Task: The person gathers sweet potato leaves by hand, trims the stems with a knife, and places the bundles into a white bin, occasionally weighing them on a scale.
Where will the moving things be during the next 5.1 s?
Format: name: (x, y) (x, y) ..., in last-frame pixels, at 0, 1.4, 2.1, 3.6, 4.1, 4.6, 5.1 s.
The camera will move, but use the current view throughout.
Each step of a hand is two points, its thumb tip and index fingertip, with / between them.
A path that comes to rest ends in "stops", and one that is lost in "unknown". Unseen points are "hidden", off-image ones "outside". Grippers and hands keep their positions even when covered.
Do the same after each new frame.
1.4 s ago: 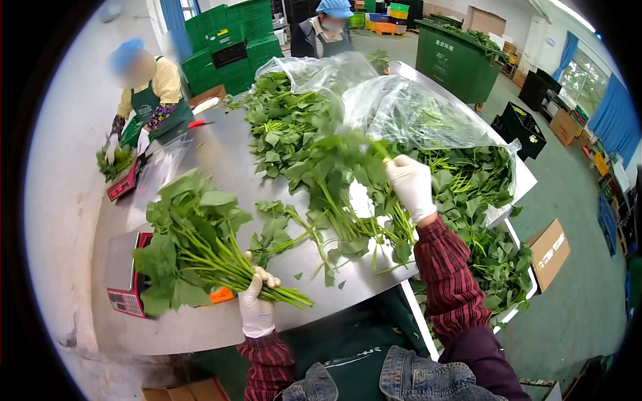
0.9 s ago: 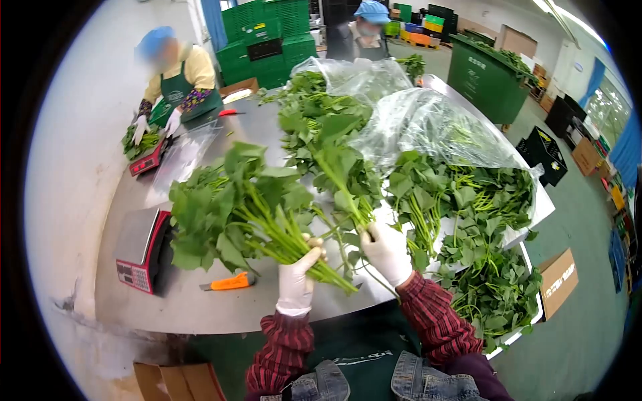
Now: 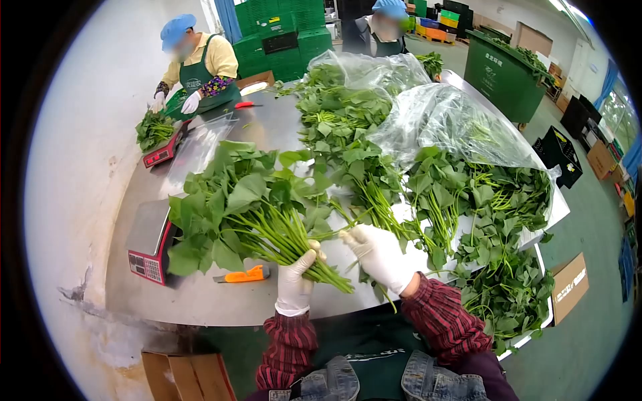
large bunch of sweet potato leaves: (256, 219) (233, 237) (277, 219) (256, 223) (258, 223) (255, 229) (254, 233)
left hand: (312, 252)/(309, 241) (271, 253)/(267, 243) (329, 257)/(324, 246) (290, 262)/(297, 243) (280, 259)/(293, 238) (284, 258)/(290, 247) (284, 256)/(285, 236)
right hand: (344, 237)/(355, 242) (426, 201)/(425, 212) (363, 288)/(364, 285) (400, 234)/(408, 235) (405, 224)/(408, 215) (415, 222)/(416, 223) (422, 198)/(419, 209)

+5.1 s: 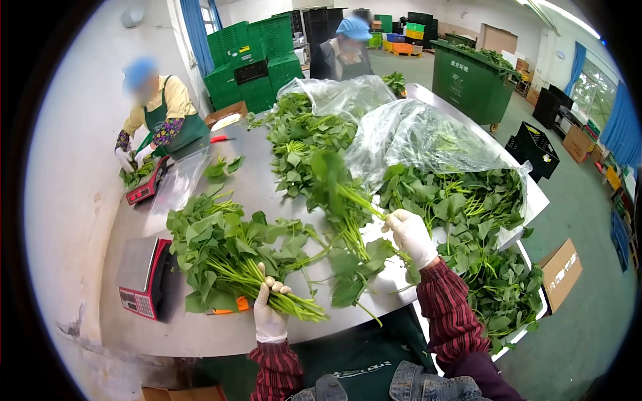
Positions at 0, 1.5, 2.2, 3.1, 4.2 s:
large bunch of sweet potato leaves: (233, 266) (282, 247) (223, 239) (277, 246) (254, 253)
left hand: (262, 285)/(261, 267) (320, 286)/(317, 271) (271, 263)/(267, 254) (312, 293)/(310, 281) (297, 295)/(291, 279)
right hand: (388, 217)/(386, 228) (336, 282)/(345, 285) (367, 296)/(376, 285) (310, 274)/(319, 282) (329, 303)/(333, 301)

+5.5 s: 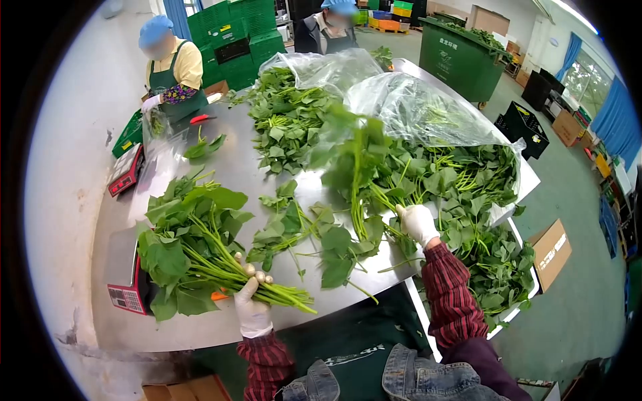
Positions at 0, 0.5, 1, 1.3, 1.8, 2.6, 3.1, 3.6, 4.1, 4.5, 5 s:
large bunch of sweet potato leaves: (206, 256) (205, 259) (234, 241) (238, 238) (254, 238) (253, 237) (244, 241) (204, 265) (217, 256) (232, 244) (245, 239)
left hand: (254, 280)/(236, 255) (249, 280)/(239, 262) (295, 266)/(286, 255) (298, 269)/(292, 258) (309, 277)/(300, 261) (301, 280)/(297, 263) (278, 265)/(276, 252) (253, 283)/(234, 259) (258, 270)/(251, 261) (297, 267)/(287, 255) (298, 267)/(289, 254)
right hand: (399, 204)/(402, 211) (368, 216)/(371, 230) (322, 282)/(337, 286) (323, 294)/(332, 291) (310, 263)/(315, 268) (303, 269)/(307, 258) (339, 320)/(334, 304) (364, 228)/(366, 230) (396, 209)/(388, 214) (339, 261)/(342, 264) (324, 287)/(330, 287)

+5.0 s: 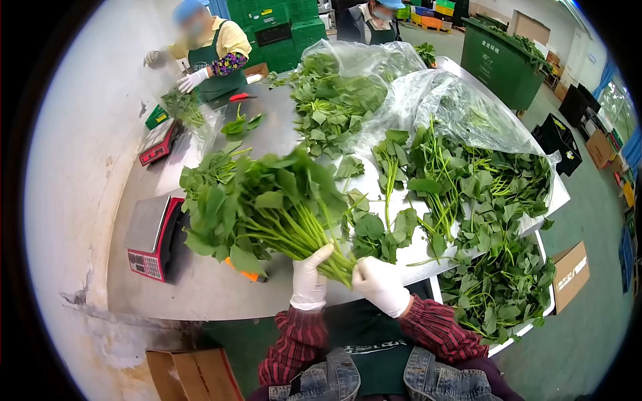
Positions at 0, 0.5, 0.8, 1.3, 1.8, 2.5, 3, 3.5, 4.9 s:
large bunch of sweet potato leaves: (281, 216) (277, 220) (297, 221) (233, 230) (245, 228) (273, 211) (270, 220) (295, 220) (267, 207)
long-stemmed leafy sprig: (389, 172) (389, 172) (389, 172) (392, 169) (387, 141) hidden hidden hidden hidden
left hand: (331, 249)/(324, 235) (323, 258)/(320, 246) (331, 262)/(328, 246) (283, 258)/(267, 235) (289, 253)/(281, 237) (331, 252)/(324, 234) (318, 251)/(313, 237) (333, 259)/(332, 242) (316, 257)/(309, 234)
right hand: (355, 273)/(360, 273) (392, 230)/(395, 233) (348, 269)/(351, 264) (388, 217)/(389, 220) (433, 190)/(415, 197) (355, 267)/(363, 271) (389, 241)/(398, 240) (354, 270)/(356, 276) (384, 250)/(391, 252)

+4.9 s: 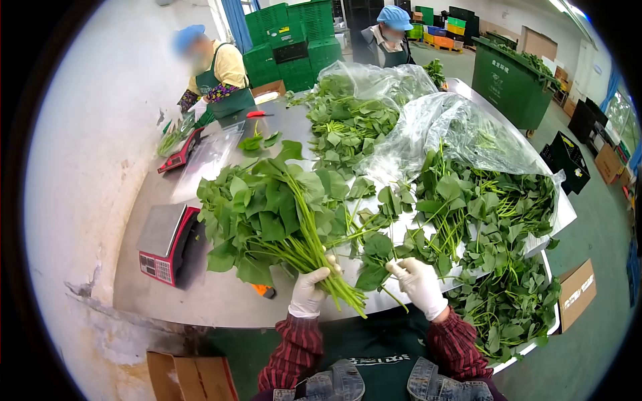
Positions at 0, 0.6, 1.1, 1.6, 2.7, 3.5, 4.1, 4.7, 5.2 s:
large bunch of sweet potato leaves: (283, 223) (275, 228) (305, 219) (303, 211) (339, 242) (362, 251) (359, 255) (370, 266) (365, 259)
left hand: (327, 271)/(321, 249) (293, 253)/(290, 243) (254, 217)/(257, 206) (254, 207)/(256, 196) (301, 216)/(303, 203) (323, 234)/(335, 216) (325, 235)/(328, 223) (339, 239)/(341, 232) (331, 231)/(336, 220)
right hand: (391, 267)/(398, 269) (392, 266)/(398, 271) (410, 267)/(419, 281) (408, 270)/(419, 283) (367, 262)/(375, 248) (371, 204)/(378, 206) (385, 242)/(373, 233) (371, 225)/(370, 223) (378, 237)/(379, 232)

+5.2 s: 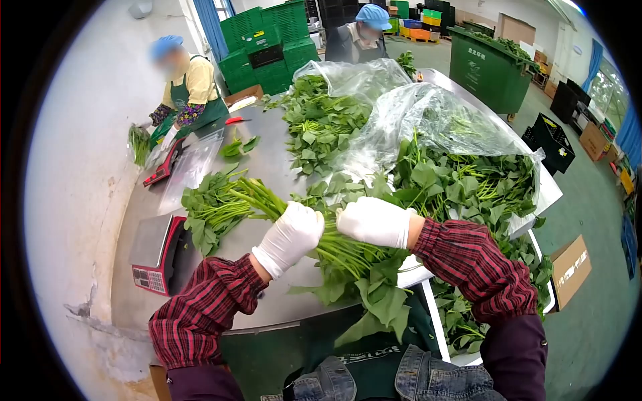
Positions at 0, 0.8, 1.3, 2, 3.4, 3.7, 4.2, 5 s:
large bunch of sweet potato leaves: (341, 249) (336, 251) (301, 221) (295, 186) (410, 141) (421, 141) (275, 214) (213, 333)
loose leafy sprigs: hidden hidden hidden hidden (373, 207) (383, 215) (351, 233) (248, 287)
left hand: (306, 225)/(310, 214) (295, 228)/(298, 215) (252, 218)/(261, 201) (330, 224)/(334, 212) (400, 236)/(397, 215) (376, 225)/(378, 208) (344, 260)/(381, 242) (162, 299)/(175, 292)
right hand: (351, 227)/(352, 221) (344, 212)/(331, 205) (435, 144)/(442, 133) (316, 251)/(331, 229) (443, 208)/(431, 209) (450, 207)/(438, 208) (358, 291)/(349, 286) outside

